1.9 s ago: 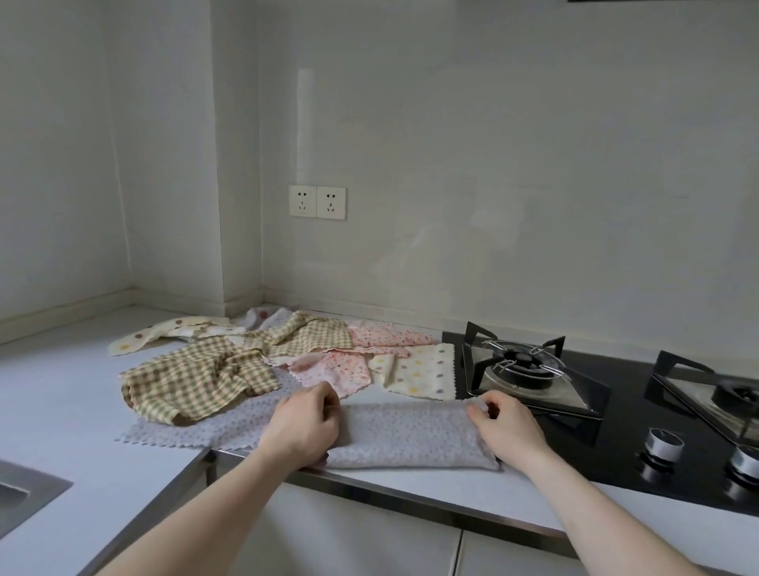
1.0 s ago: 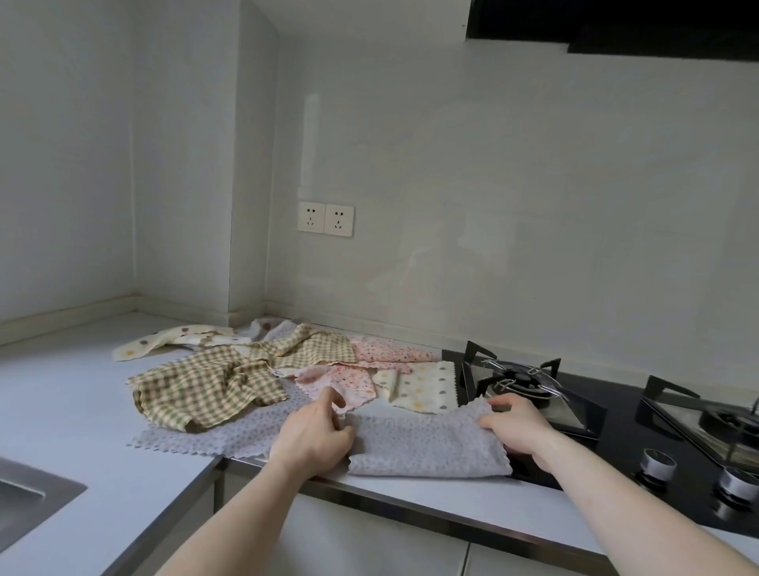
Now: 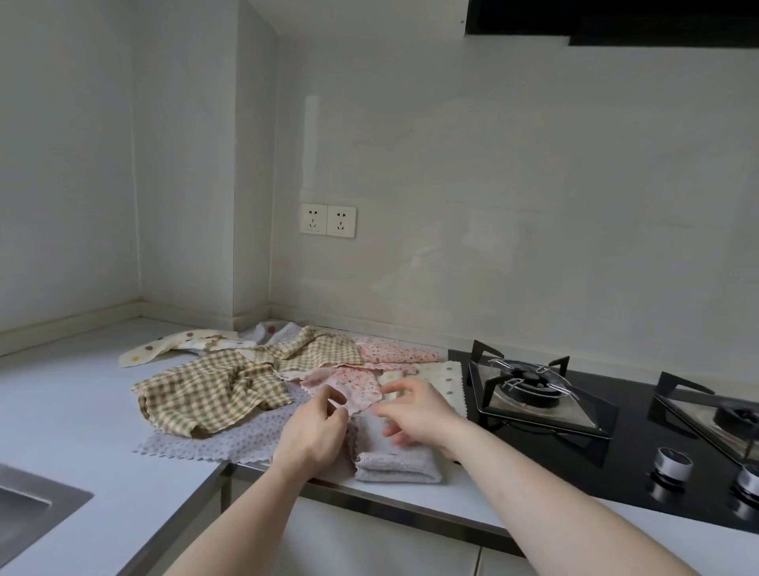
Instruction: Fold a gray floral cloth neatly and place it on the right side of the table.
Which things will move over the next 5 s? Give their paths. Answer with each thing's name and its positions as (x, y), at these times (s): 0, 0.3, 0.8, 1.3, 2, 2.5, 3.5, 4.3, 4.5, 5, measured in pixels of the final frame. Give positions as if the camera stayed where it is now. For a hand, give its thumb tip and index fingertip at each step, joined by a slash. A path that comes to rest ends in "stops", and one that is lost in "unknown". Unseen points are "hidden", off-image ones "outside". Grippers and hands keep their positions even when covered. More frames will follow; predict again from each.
gray floral cloth: (391, 455) (398, 446) (396, 450) (408, 440) (400, 424) (399, 426) (396, 428) (396, 390) (398, 367) (467, 203)
left hand: (339, 409)/(343, 402) (369, 424)/(358, 409) (361, 436)/(356, 422) (374, 431)/(370, 413) (361, 419)/(369, 412) (362, 423)/(362, 425) (361, 419)/(363, 401) (375, 419)/(371, 412) (373, 417)/(365, 414) (429, 305)/(423, 299)
right hand: (374, 409)/(381, 392) (412, 418)/(421, 410) (403, 440)/(409, 432) (420, 430)/(415, 409) (418, 426)/(418, 422) (421, 436)/(424, 435) (409, 428)/(425, 439) (410, 444)/(421, 432) (412, 432)/(421, 425) (488, 347)/(479, 316)

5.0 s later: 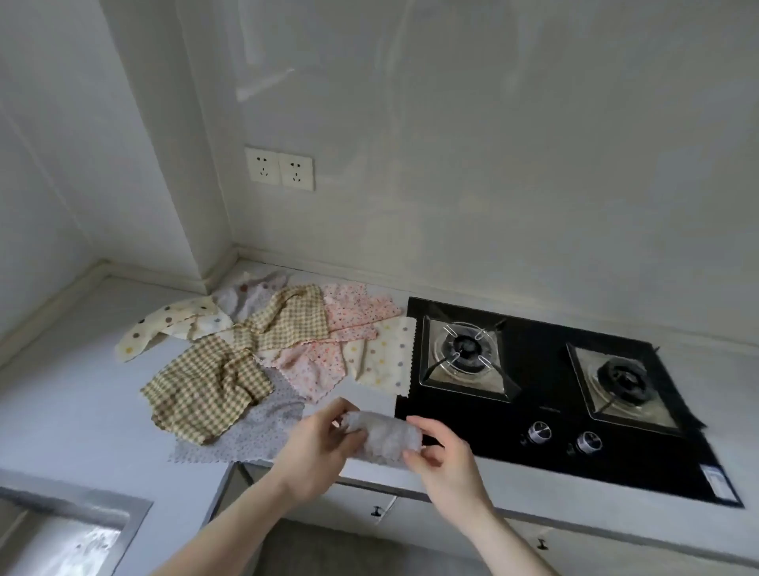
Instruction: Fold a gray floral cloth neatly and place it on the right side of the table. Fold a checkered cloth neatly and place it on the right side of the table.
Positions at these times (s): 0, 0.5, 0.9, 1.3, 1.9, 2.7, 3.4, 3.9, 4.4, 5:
gray floral cloth: (382, 437) (644, 498) outside outside outside outside outside outside hidden hidden
left hand: (362, 433)/(358, 430) (548, 445)/(523, 442) outside outside outside outside outside outside (711, 532)/(697, 517) (476, 556)/(472, 540)
right hand: (405, 456)/(404, 423) (607, 503)/(600, 504) outside outside outside outside outside outside (720, 487)/(691, 449) (496, 465)/(468, 441)

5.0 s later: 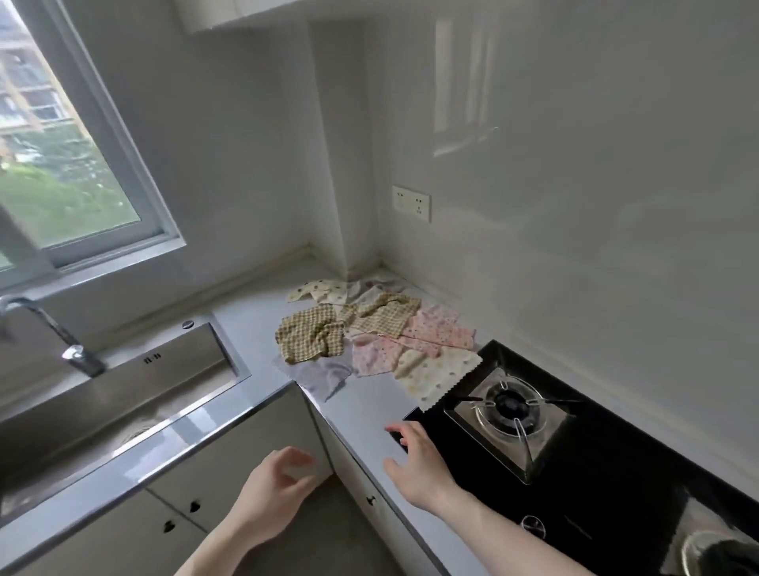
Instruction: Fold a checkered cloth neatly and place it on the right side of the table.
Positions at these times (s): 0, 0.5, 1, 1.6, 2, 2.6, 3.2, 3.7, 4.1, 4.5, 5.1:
green-brown checkered cloth: (311, 333) (311, 333) (311, 333) (307, 318) (288, 317) (305, 354) (313, 367) (340, 400) (382, 427) (390, 427) (395, 409)
left hand: (315, 482)/(317, 468) (311, 399)/(311, 391) (279, 363)/(286, 354) (270, 310)/(280, 299) (265, 282)/(268, 276) (278, 293)/(291, 290) (271, 307)/(262, 311) (325, 323)/(318, 329) (364, 369)/(360, 371) (363, 370)/(357, 373) (345, 366)/(349, 368)
right hand: (389, 458)/(385, 430) (370, 398)/(369, 379) (329, 373)/(332, 363) (303, 383)/(305, 370) (261, 331)/(283, 322) (294, 345)/(286, 352) (319, 357)/(311, 361) (366, 360)/(361, 363) (400, 396)/(396, 396) (399, 401)/(395, 400) (404, 405)/(399, 407)

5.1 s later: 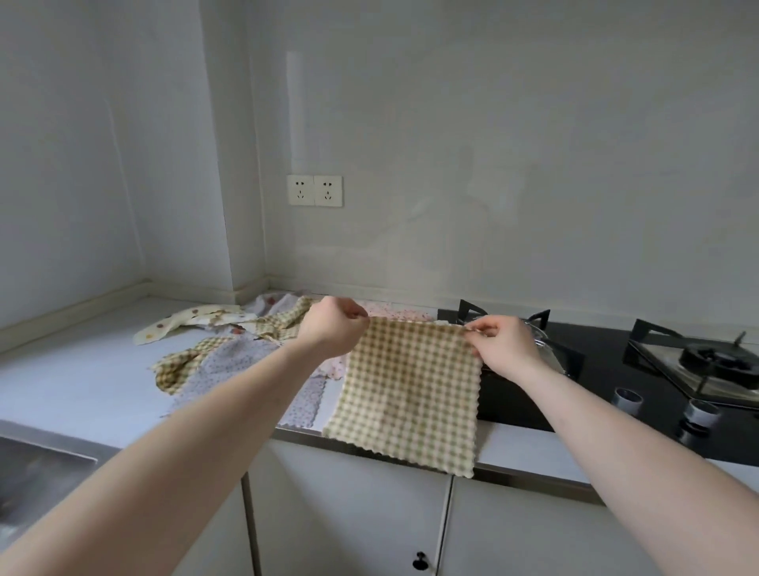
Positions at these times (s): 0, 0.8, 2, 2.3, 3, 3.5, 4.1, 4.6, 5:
green-brown checkered cloth: (409, 392) (427, 409) (435, 409) (433, 410) (432, 408) (410, 423) (414, 411) (413, 410) (412, 400)
left hand: (365, 319)/(370, 322) (368, 410)/(374, 397) (400, 386)/(389, 368) (384, 378)/(381, 369) (381, 376)/(382, 386) (369, 367)/(378, 385) (388, 379)/(384, 384) (388, 389)/(388, 371) (379, 376)/(386, 379)
right hand: (463, 333)/(463, 333) (478, 427)/(471, 426) (471, 390)/(479, 387) (489, 386)/(490, 386) (453, 358)/(459, 347) (386, 384)/(391, 377) (436, 369)/(439, 375) (429, 387)/(432, 388) (436, 384)/(441, 381)

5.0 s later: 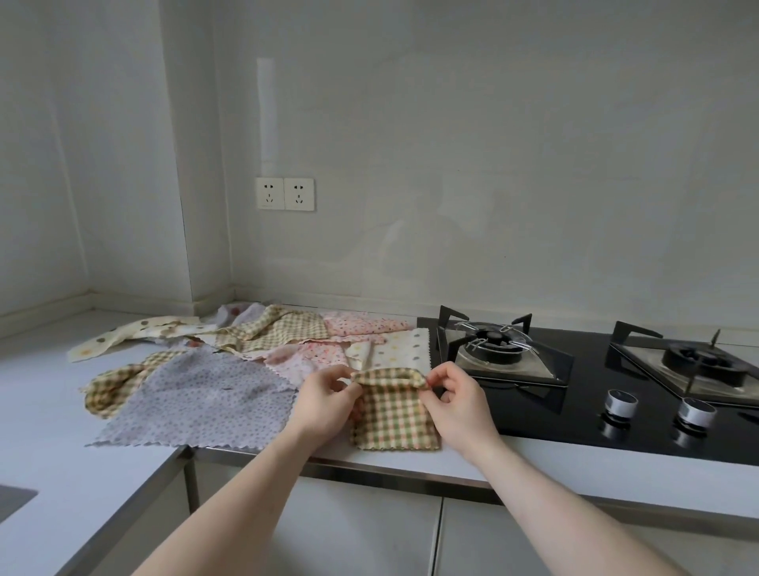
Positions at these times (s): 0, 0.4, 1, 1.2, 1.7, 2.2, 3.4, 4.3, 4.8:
green-brown checkered cloth: (394, 411) (394, 404) (386, 407) (388, 407) (389, 406) (394, 397) (530, 48) outside outside
left hand: (356, 386)/(364, 388) (360, 390)/(368, 391) (350, 393)/(356, 404) (366, 381)/(352, 399) (365, 393)/(358, 385) (371, 392)/(357, 402) (460, 213)/(439, 229) outside outside
right hand: (421, 392)/(426, 388) (435, 396)/(413, 379) (413, 403)/(413, 419) (404, 401)/(416, 421) (403, 404)/(411, 390) (409, 404)/(412, 400) (534, 241)/(535, 253) outside outside

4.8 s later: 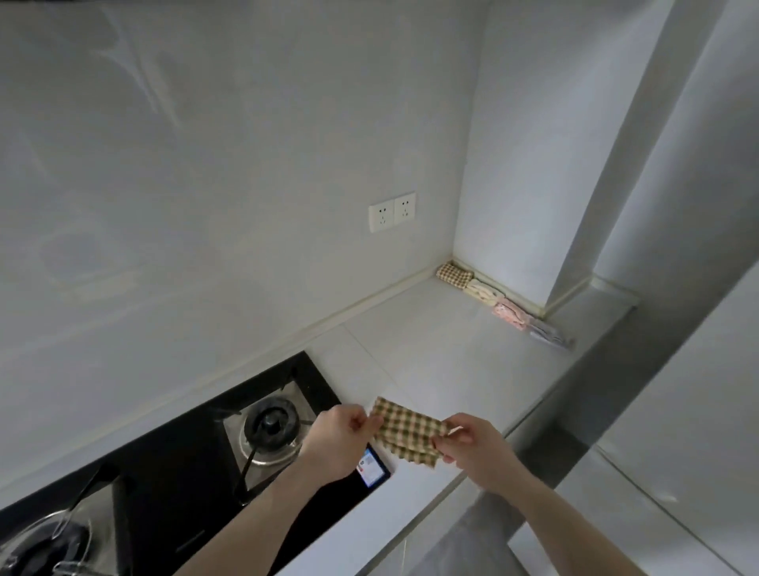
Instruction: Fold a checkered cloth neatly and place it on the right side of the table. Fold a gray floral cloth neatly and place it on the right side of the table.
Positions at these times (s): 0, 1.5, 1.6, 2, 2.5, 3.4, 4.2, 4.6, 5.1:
green-brown checkered cloth: (408, 431) hidden (449, 275) (443, 268) (445, 274) hidden hidden hidden hidden
left hand: (376, 418)/(359, 444) (382, 329)/(382, 333) (381, 329)/(381, 334) (382, 337)/(382, 342) (370, 380)/(371, 383) outside outside outside outside

